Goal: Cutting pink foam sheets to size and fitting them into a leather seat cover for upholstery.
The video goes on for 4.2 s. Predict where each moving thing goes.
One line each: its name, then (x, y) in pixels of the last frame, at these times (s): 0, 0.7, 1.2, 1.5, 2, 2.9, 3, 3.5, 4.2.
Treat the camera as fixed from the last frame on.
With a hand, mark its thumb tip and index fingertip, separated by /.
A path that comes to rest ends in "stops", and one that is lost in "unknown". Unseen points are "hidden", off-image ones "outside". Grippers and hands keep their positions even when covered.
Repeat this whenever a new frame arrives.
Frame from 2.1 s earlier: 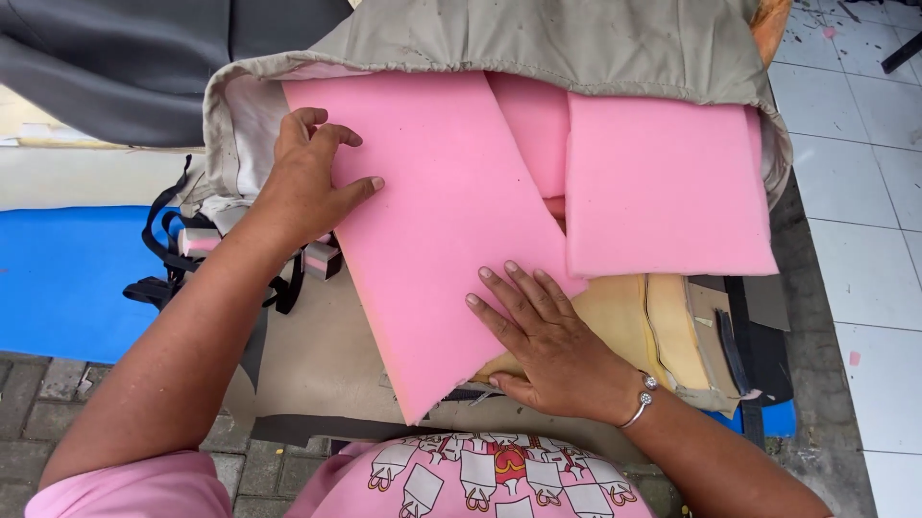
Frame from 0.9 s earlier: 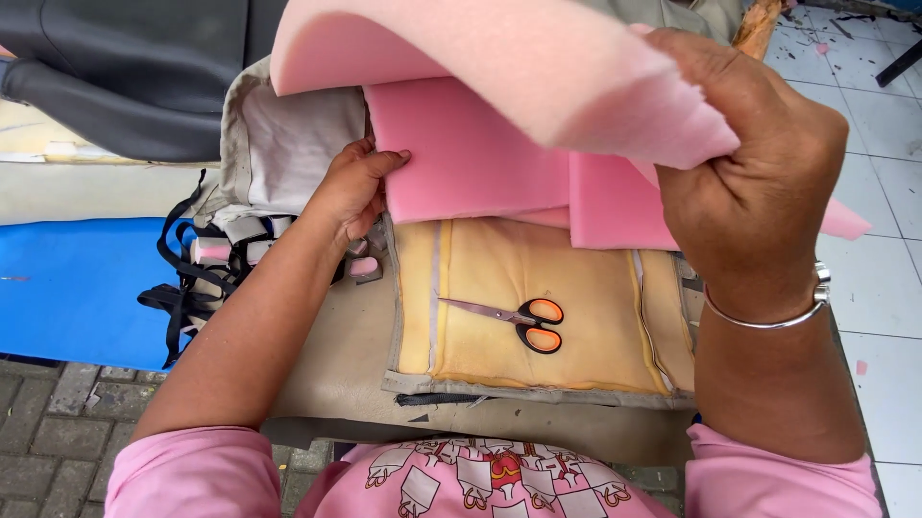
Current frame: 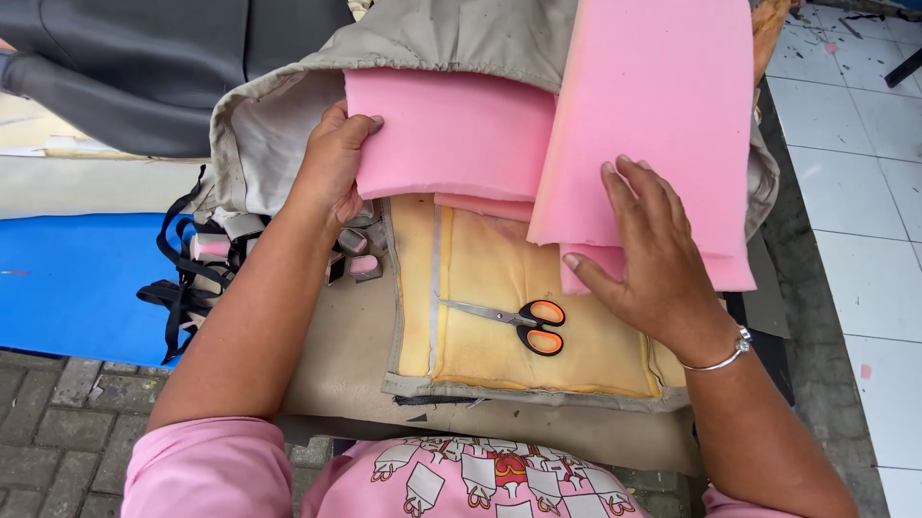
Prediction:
long pink foam sheet with curved edge: (651, 122) (635, 111) stops
rectangular pink foam sheet: (449, 137) (399, 150) (380, 250) (381, 255) (410, 242) (430, 184) (419, 182) (437, 148) (446, 156)
grey leather seat cover: (468, 36) (464, 35) (463, 25) (470, 35) (479, 4) (478, 7) (479, 3) outside (484, 3)
left hand: (376, 120)/(370, 105) outside/(315, 24) (338, 67)/(318, 33) (342, 89)/(344, 82) (321, 31)/outside (317, 43)/outside (322, 48)/outside (335, 87)/(382, 59) (347, 131)/(375, 120)
right hand: (568, 257)/(602, 171) (480, 201)/(448, 182) (504, 279)/(443, 291) (505, 284)/(457, 279) (532, 254)/(481, 239) (503, 201)/(496, 152) (498, 194)/(490, 148) (510, 150)/(518, 99) (501, 161)/(512, 111)

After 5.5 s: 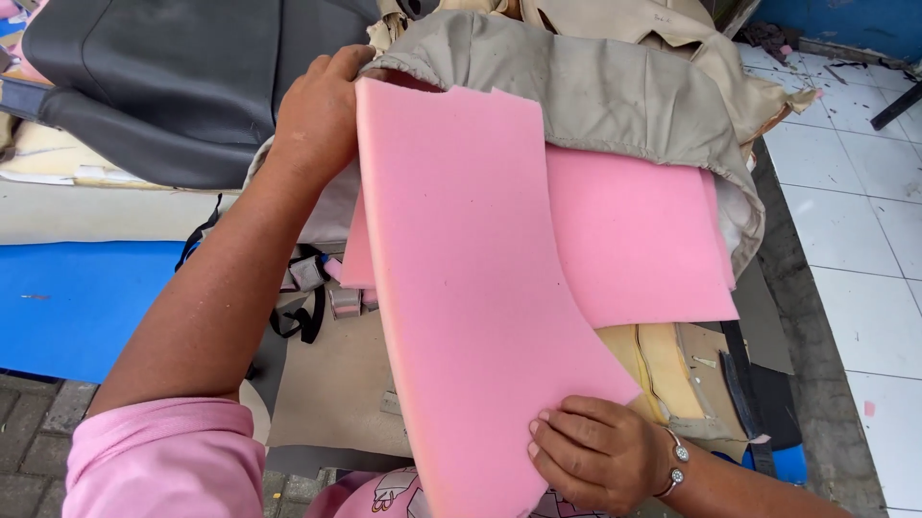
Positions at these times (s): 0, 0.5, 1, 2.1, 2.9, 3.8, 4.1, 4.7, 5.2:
long pink foam sheet with curved edge: (468, 295) (445, 312) (448, 312) (449, 205) (437, 211) (445, 206) (446, 207) (439, 202) (439, 202)
grey leather seat cover: (555, 83) (540, 84) (545, 87) (543, 79) (543, 87) (566, 108) stops
orange and black scissors: (513, 346) (513, 346) (513, 346) (513, 346) (513, 346) (513, 346) (513, 346) (562, 331) (531, 320)
left hand: (369, 90)/(383, 73) (343, 83)/(389, 54) (344, 88)/(391, 62) (352, 105)/(400, 76) (343, 143)/(376, 143) (484, 299)/(508, 265) (472, 316)/(505, 273) (462, 308)/(500, 269) (456, 293)/(492, 260)
right hand: (555, 464)/(535, 446) (542, 479)/(524, 468) (511, 431)/(468, 423) (459, 293)/(416, 274) (460, 317)/(433, 252) (563, 309)/(568, 246) (562, 335)/(562, 265) (532, 348)/(531, 315) (519, 360)/(514, 326)

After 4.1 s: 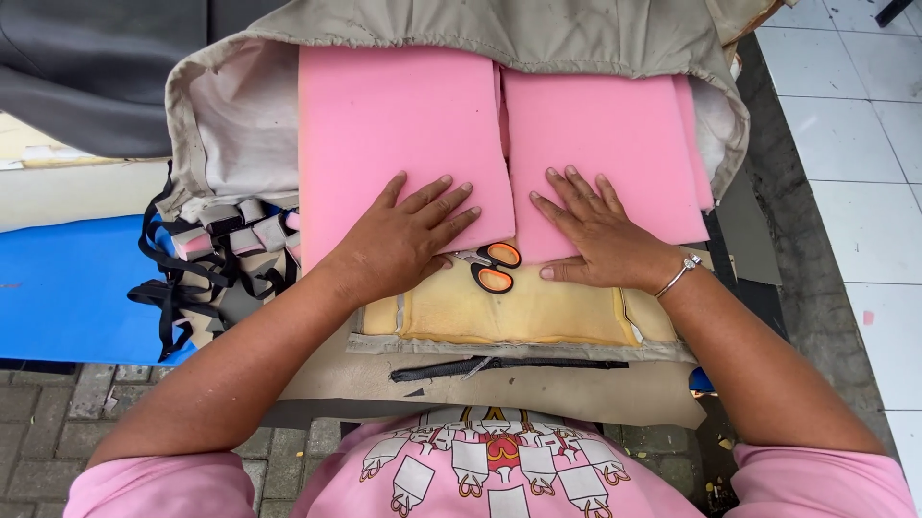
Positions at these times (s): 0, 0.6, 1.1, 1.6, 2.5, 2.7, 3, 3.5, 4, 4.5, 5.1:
long pink foam sheet with curved edge: (403, 151) (397, 147) (397, 147) (397, 147) (397, 147) (397, 147) (421, 133) (489, 209) (486, 194) (484, 173) (488, 180)
grey leather seat cover: (504, 29) (504, 29) (504, 29) (504, 29) (504, 29) (504, 29) (504, 29) (503, 3) (485, 4) (485, 4) outside
orange and black scissors: (480, 262) (483, 251) (472, 252) (468, 264) (463, 270) (463, 273) (479, 261) stops
left hand: (443, 262)/(473, 215) (433, 255)/(467, 211) (424, 240)/(457, 202) (429, 253)/(456, 207) (431, 254)/(455, 214) (435, 242)/(458, 210) (455, 226)/(473, 183) (368, 56)/(392, 0) (367, 212)/(375, 137) (380, 254)/(405, 211) (411, 45)/(448, 15)
right hand: (537, 272)/(533, 201) (503, 286)/(501, 254) (494, 300)/(487, 268) (493, 303)/(492, 279) (497, 301)/(490, 272) (498, 297)/(493, 275) (514, 190)/(516, 161) (628, 169)/(593, 130) (634, 222)/(628, 152) (575, 279)/(549, 214) (577, 247)/(525, 219)

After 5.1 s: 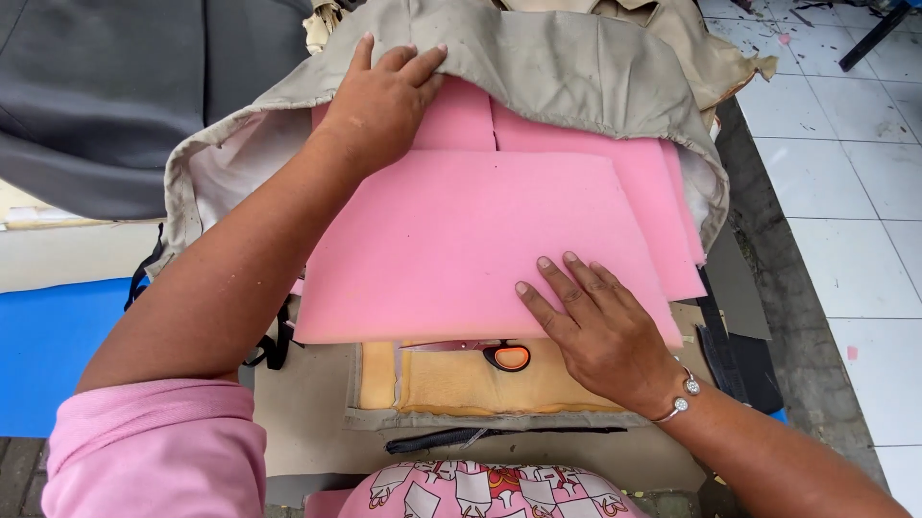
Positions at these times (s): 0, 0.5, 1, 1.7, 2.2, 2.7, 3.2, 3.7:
long pink foam sheet with curved edge: (483, 245) (490, 147) (481, 134) (496, 153) (487, 176) (494, 171) (526, 114) (501, 177)
rectangular pink foam sheet: (454, 122) (454, 122) (454, 122) (454, 122) (454, 122) (454, 122) (412, 212) (446, 257)
grey leather seat cover: (519, 60) (545, 24) (542, 42) (515, 39) (494, 71) (481, 74) (492, 49) (488, 96)
left hand: (405, 108)/(440, 80) (416, 38)/(447, 9) (441, 49)/(451, 29) (433, 86)/(440, 87) (432, 145)/(445, 144) (443, 204)/(442, 154) (430, 123)/(433, 86) (446, 223)/(447, 164)
right hand: (573, 315)/(521, 288) (607, 176)/(564, 150) (558, 173)/(532, 146) (506, 173)/(482, 151) (511, 176)/(479, 146) (487, 239)/(477, 183) (469, 250)/(439, 235) (504, 392)/(480, 334)

